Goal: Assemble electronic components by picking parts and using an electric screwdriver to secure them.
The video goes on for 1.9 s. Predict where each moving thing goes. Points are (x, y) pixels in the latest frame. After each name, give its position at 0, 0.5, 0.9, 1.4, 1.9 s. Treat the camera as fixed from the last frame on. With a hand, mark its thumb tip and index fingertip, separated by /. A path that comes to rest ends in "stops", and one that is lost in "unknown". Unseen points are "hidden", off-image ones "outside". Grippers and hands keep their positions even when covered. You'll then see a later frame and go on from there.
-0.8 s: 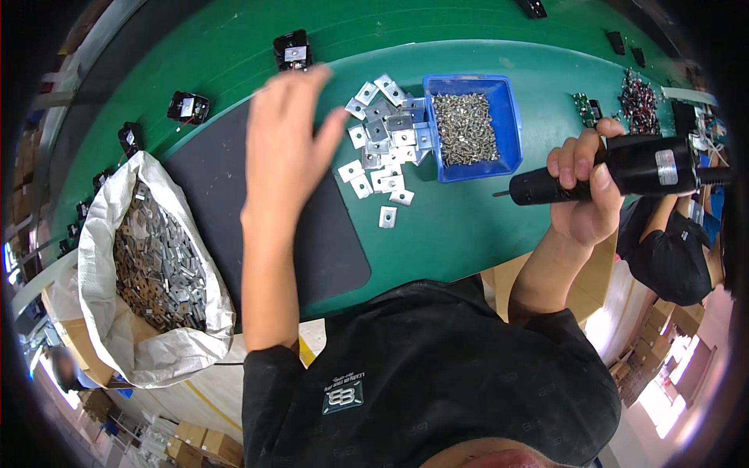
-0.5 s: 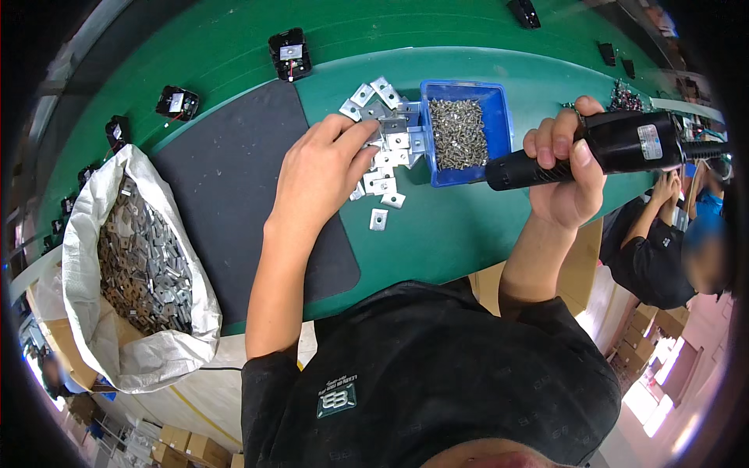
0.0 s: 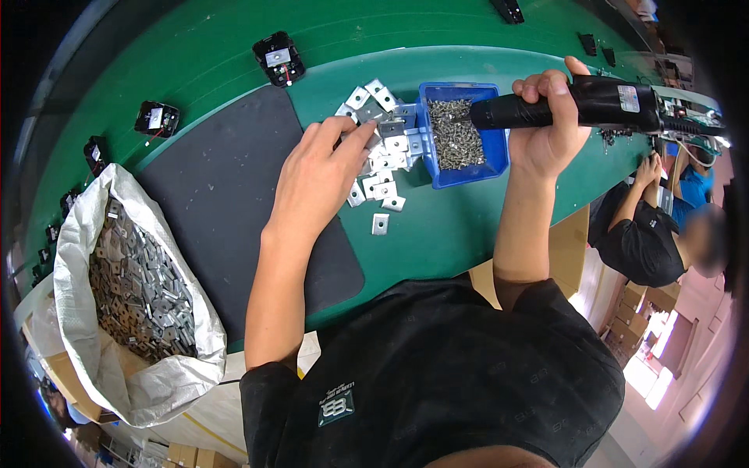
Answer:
black electric screwdriver: (576, 106) (585, 84) (554, 16) (588, 14) (650, 53)
small metal plate with hole: hidden (358, 145) (336, 143) (413, 43) outside
left hand: (361, 157)/(367, 133) (356, 157)/(350, 137) (334, 156)/(324, 145) (369, 43)/(356, 33) outside
right hand: (552, 84)/(566, 60) (579, 66)/(574, 34) (543, 68)/(513, 37) (611, 82)/(564, 46) (631, 120)/(613, 43)

